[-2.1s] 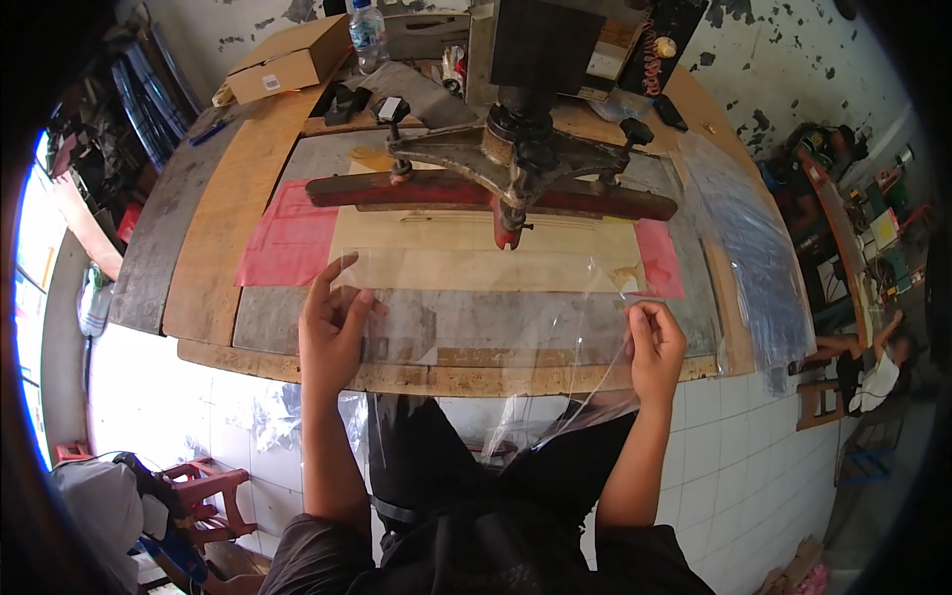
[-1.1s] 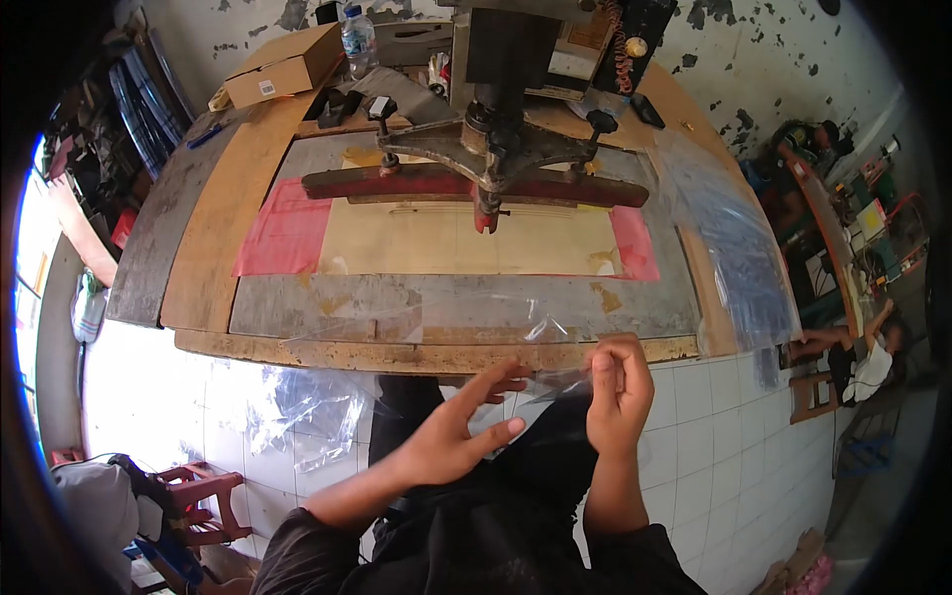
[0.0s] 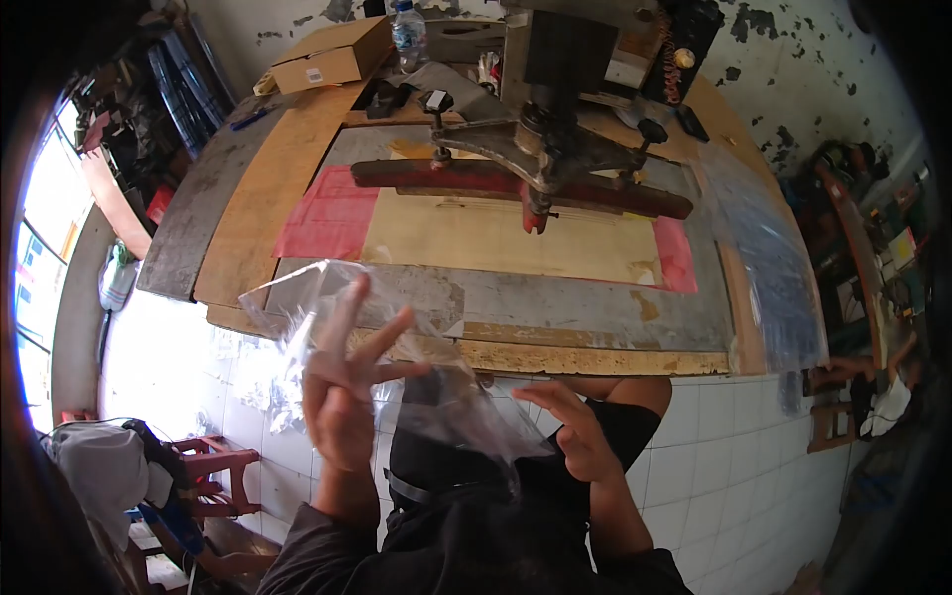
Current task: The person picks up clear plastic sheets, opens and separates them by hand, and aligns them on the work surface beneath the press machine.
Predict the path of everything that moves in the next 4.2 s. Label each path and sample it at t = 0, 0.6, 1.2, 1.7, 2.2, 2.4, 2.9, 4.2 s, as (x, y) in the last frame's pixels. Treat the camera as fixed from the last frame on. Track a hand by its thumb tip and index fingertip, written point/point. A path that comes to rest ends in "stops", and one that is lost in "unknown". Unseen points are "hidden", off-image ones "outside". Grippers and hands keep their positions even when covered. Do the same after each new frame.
clear plastic sheet: (399, 364) (359, 420) (480, 395) (520, 404) (535, 402) (511, 397) (523, 429) (550, 417)
left hand: (328, 382)/(367, 364) (200, 370)/(226, 355) (364, 336)/(376, 332) (420, 344)/(423, 342) (443, 334)/(438, 331) (476, 365)/(471, 363) (500, 414)/(513, 396) (524, 386)/(513, 379)
right hand: (558, 441)/(518, 391) (542, 477)/(539, 479) (617, 449)/(618, 455) (627, 456)/(628, 461) (627, 456)/(629, 456) (629, 430)/(655, 397) (534, 407)/(536, 378) (586, 352)/(588, 345)

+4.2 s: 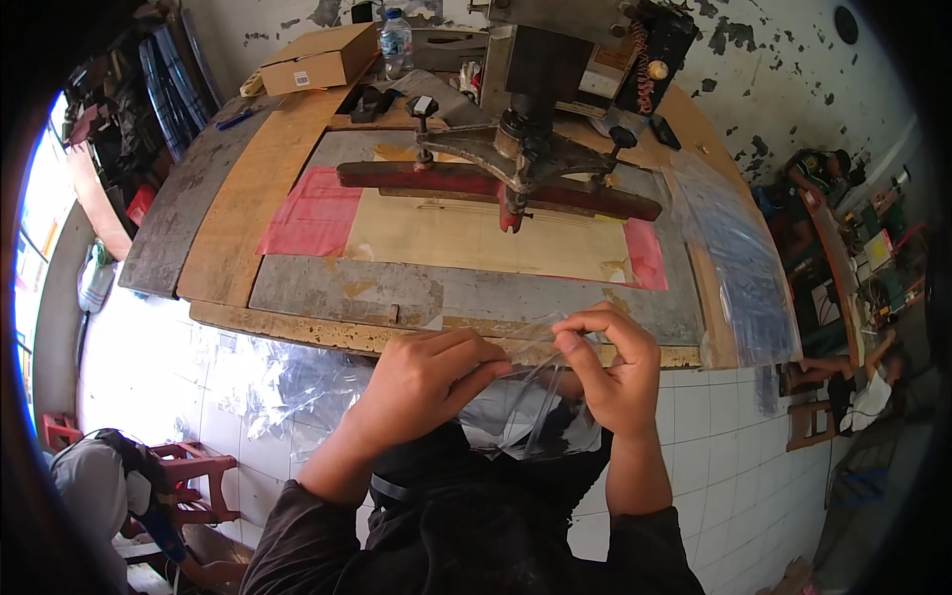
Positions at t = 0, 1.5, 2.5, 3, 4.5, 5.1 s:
clear plastic sheet: (528, 399) (511, 362) (506, 359) (506, 357) (507, 332) (516, 329)
left hand: (503, 369)/(492, 364) (428, 303)/(424, 282) (421, 291)/(422, 260) (417, 287)/(421, 264) (415, 283)/(413, 264) (411, 280)/(412, 261)
right hand: (560, 336)/(562, 330) (617, 287)/(613, 290) (620, 290)/(618, 286) (618, 294)/(619, 281) (617, 303)/(616, 297) (631, 293)/(630, 294)

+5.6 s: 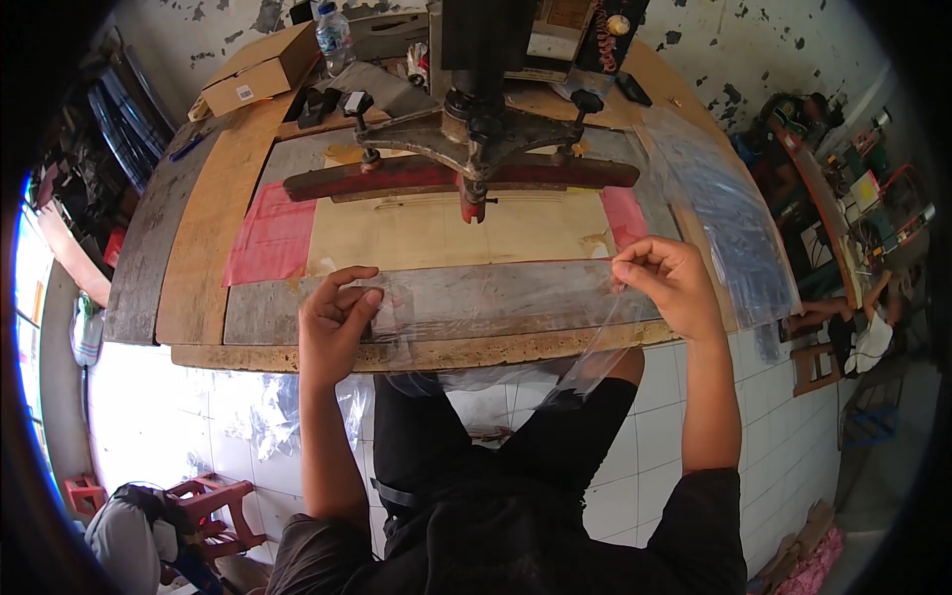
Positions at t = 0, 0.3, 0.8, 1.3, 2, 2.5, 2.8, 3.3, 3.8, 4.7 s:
clear plastic sheet: (498, 333) (498, 334) (496, 336) (492, 335) (494, 332) (495, 333) (494, 362) (493, 365) (505, 353) (478, 287)
left hand: (374, 294)/(371, 272) (375, 294)/(372, 271) (378, 297)/(376, 274) (379, 301)/(379, 278) (375, 298)/(373, 276) (370, 295)/(372, 277) (366, 339)/(366, 330) (374, 367)/(381, 365) (347, 310)/(350, 307) (372, 242)/(381, 224)
right hand: (619, 268)/(616, 266) (620, 267)/(616, 258) (614, 276)/(611, 269) (608, 275)/(605, 273) (616, 281)/(614, 279) (616, 285)/(612, 282) (606, 316)/(606, 314) (599, 345)/(603, 345) (625, 284)/(627, 280) (559, 214)/(562, 209)

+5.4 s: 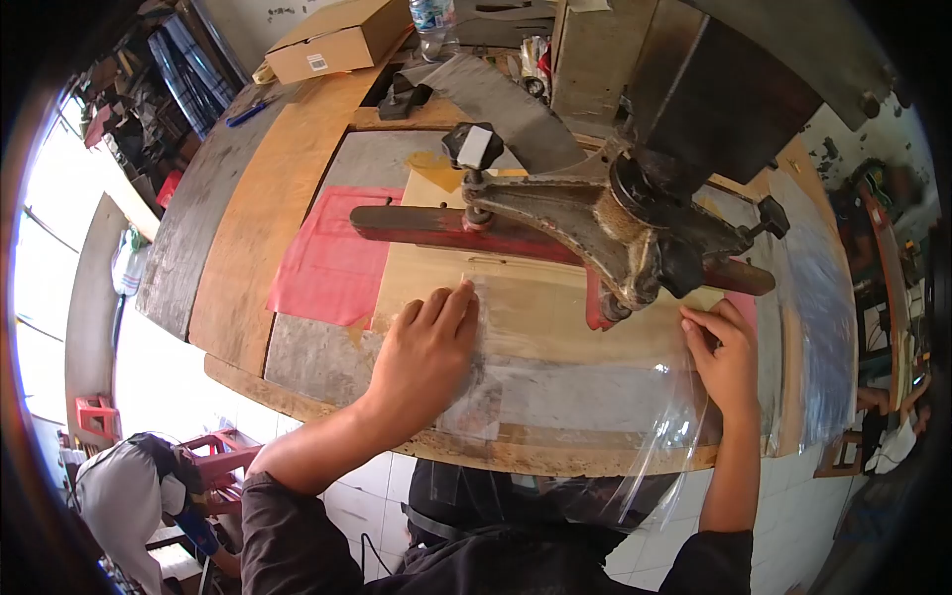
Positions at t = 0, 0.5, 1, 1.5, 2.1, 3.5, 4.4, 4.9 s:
left hand: (458, 340)/(465, 304) (459, 340)/(466, 307) (460, 344)/(467, 309) (464, 326)/(469, 295) (466, 319)/(470, 298) (466, 306)/(472, 285) (470, 313)/(474, 289) (463, 311)/(469, 286)

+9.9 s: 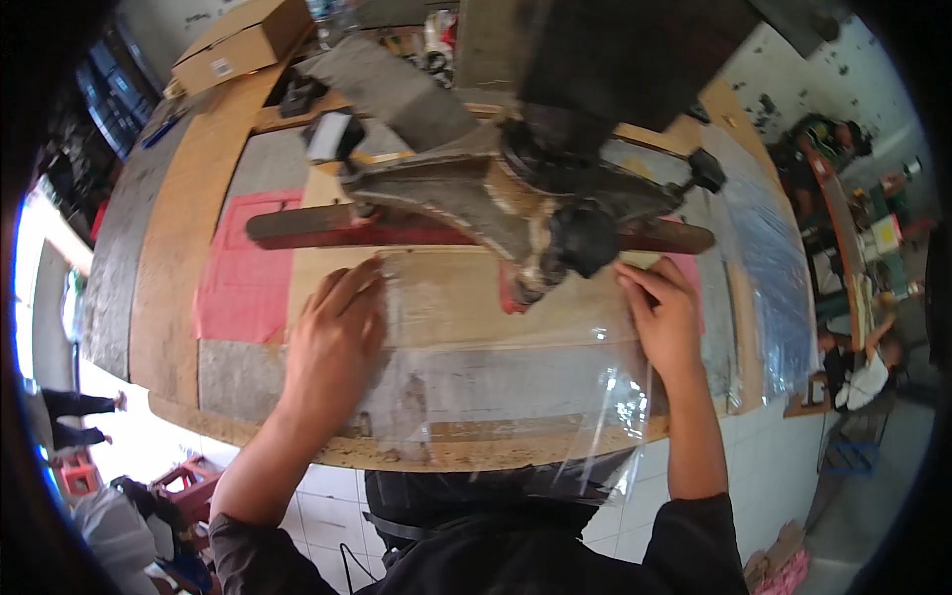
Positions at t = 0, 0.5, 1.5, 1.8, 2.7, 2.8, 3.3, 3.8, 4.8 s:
clear plastic sheet: (509, 372) (512, 367) (518, 365) (516, 367) (510, 372) (511, 371) (502, 373) (506, 375) (501, 404)
left hand: (369, 312)/(380, 281) (370, 309)/(382, 278) (374, 309)/(380, 278) (374, 314)/(381, 277) (375, 317)/(381, 279) (376, 318)/(379, 279) (373, 314)/(381, 277) (373, 314)/(380, 275) (345, 403)/(353, 374)
right hand: (628, 283)/(624, 265) (628, 283)/(625, 265) (627, 283)/(628, 271) (630, 289)/(627, 271) (633, 291)/(622, 267) (633, 292)/(622, 267) (635, 290)/(618, 264) (639, 289)/(623, 263) (648, 369)/(646, 344)

